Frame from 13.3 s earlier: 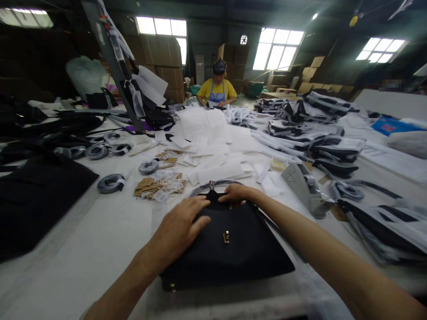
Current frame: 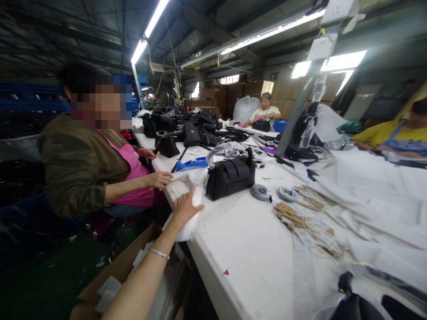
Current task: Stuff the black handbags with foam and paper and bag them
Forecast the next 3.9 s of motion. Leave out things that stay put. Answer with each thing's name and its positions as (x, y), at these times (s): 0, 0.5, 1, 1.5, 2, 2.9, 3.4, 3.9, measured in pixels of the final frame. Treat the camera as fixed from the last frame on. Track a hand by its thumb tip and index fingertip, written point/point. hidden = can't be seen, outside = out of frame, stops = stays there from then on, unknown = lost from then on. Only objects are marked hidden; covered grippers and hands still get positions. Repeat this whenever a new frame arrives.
black handbag with gold clasp: (374, 307) outside outside outside outside outside outside outside
bunch of white stuffing paper: hidden (186, 185) (188, 200) (188, 200) (188, 200) (188, 200) (185, 198) (185, 194)

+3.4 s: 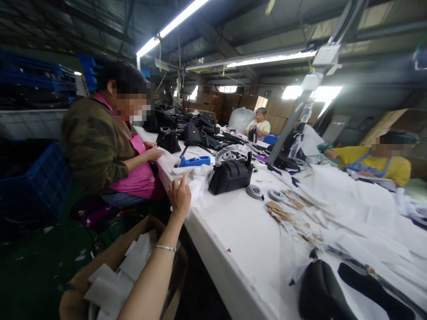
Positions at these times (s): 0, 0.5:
left hand: (186, 185)/(186, 177) (205, 169)/(203, 168)

